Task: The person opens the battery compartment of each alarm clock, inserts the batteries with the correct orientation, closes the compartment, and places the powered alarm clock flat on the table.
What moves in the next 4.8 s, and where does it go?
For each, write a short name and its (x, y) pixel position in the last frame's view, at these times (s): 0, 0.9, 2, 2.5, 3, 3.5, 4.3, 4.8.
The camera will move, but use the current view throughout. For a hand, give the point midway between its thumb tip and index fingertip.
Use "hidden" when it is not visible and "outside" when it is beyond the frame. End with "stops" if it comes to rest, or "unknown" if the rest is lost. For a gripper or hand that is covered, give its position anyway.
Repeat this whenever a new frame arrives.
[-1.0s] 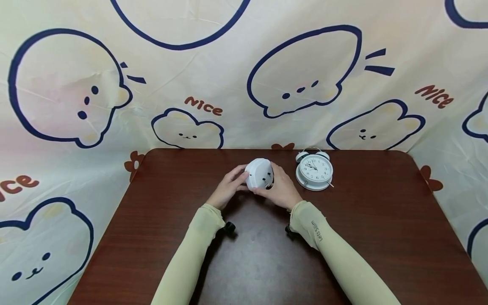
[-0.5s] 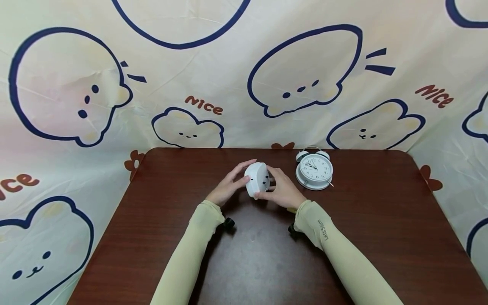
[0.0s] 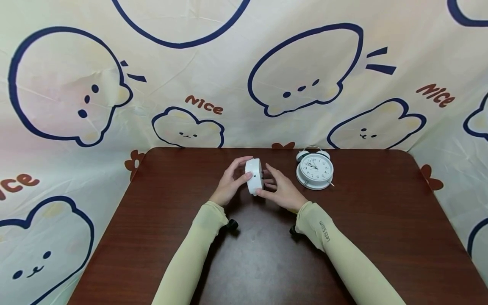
small white square alarm clock: (254, 176) (258, 172) (254, 172) (254, 170) (252, 166) (246, 164) (240, 167) (240, 167)
left hand: (247, 166) (244, 164) (246, 173) (246, 171) (243, 165) (238, 165) (232, 167) (231, 167)
right hand: (256, 177) (253, 174) (257, 169) (259, 166) (257, 163) (250, 161) (244, 165) (244, 165)

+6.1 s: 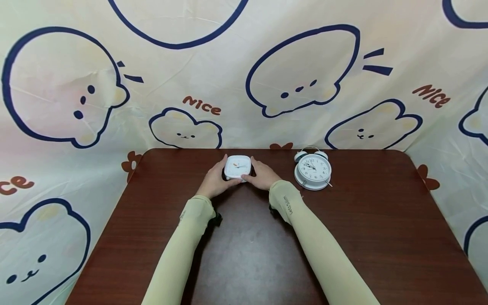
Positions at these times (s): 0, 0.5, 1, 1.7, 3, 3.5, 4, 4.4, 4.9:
left hand: (229, 167) (229, 167) (233, 161) (272, 160) (295, 180) (296, 179) (297, 178) (298, 171) (292, 169)
right hand: (242, 165) (244, 165) (253, 161) (302, 151) (318, 175) (317, 173) (318, 171) (321, 167) (316, 170)

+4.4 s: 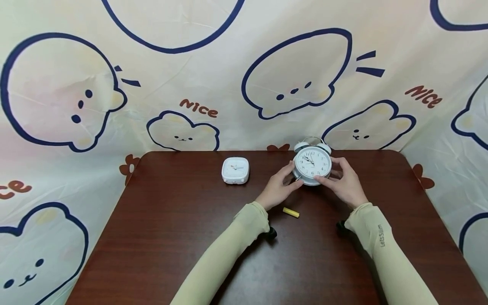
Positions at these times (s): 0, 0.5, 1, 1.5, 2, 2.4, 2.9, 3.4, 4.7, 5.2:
white twin-bell alarm clock: (313, 164) (307, 164) (302, 166) (299, 169) (296, 169) (295, 170) (294, 169) (292, 173) (284, 171) (285, 168)
left hand: (295, 171) (289, 169) (284, 170) (281, 170) (279, 169) (278, 168) (276, 166) (282, 168) (275, 168) (279, 170)
right hand: (318, 168) (312, 170) (309, 170) (306, 168) (299, 168) (301, 165) (304, 163) (295, 169) (285, 168) (285, 168)

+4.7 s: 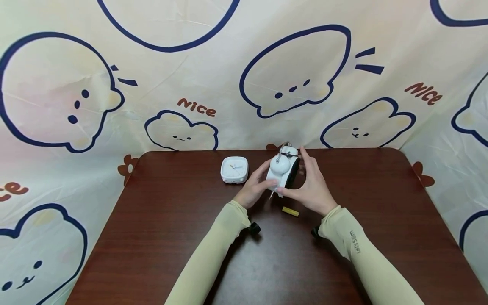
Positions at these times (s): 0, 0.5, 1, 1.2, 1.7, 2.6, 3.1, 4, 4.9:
left hand: (274, 167) (278, 169) (268, 165) (264, 160) (262, 158) (265, 162) stops
right hand: (284, 167) (284, 167) (292, 160) (293, 162) (292, 162) (293, 161) (292, 162) (284, 182) (278, 189)

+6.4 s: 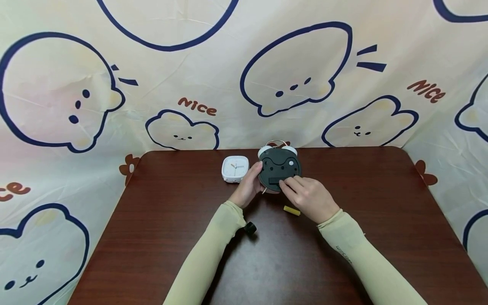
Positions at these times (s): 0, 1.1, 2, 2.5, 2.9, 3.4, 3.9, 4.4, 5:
black battery cover: (277, 180) (278, 180) (278, 179) (277, 177) (284, 170) (302, 161) (317, 157) (321, 165) (315, 181)
right hand: (278, 185) (279, 183) (280, 183) (282, 180) (290, 173) (304, 163) (317, 157) (321, 164) (314, 180)

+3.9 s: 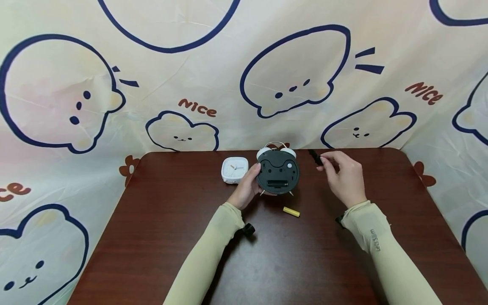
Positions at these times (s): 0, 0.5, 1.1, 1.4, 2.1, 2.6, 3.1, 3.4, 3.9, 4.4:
black battery cover: (316, 158) (320, 166) (314, 182) (313, 184) stops
right hand: (316, 158) (320, 165) (314, 181) (314, 183) (315, 184) (315, 184) (314, 184) (315, 184) (306, 182) (285, 208)

